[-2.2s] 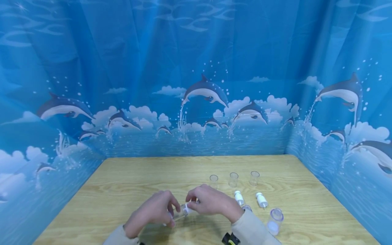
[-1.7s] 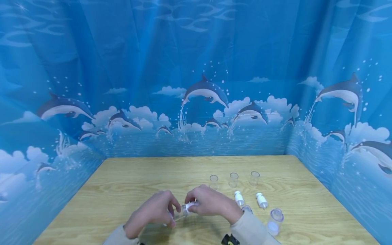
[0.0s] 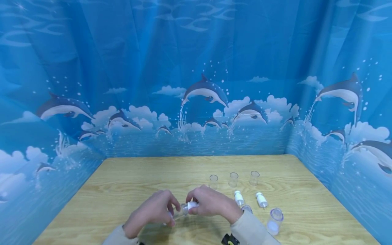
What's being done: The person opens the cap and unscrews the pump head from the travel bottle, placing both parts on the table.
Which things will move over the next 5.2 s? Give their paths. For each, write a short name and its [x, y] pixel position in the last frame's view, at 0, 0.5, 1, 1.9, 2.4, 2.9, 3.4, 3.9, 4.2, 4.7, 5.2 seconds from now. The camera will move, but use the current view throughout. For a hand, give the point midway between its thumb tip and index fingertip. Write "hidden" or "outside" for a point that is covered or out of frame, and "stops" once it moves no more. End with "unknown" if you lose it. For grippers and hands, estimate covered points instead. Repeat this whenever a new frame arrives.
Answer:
white pump head: [192, 206] [196, 202] [198, 200] [206, 195] [210, 192] [212, 192] [215, 194] [217, 196] [217, 197] stops
right hand: [187, 210] [190, 208] [194, 205] [204, 198] [207, 197] [212, 194] stops

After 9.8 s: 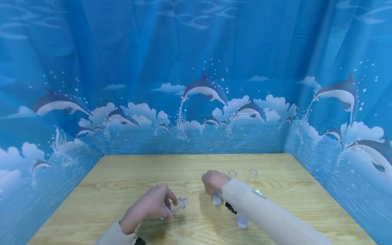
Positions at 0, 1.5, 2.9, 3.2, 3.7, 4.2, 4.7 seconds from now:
clear travel bottle: [176, 208] [179, 207] [199, 207] [211, 208] [216, 210] stops
left hand: [173, 214] [179, 213] [200, 215] [210, 216] [218, 217] stops
right hand: [210, 189] [199, 174] unknown

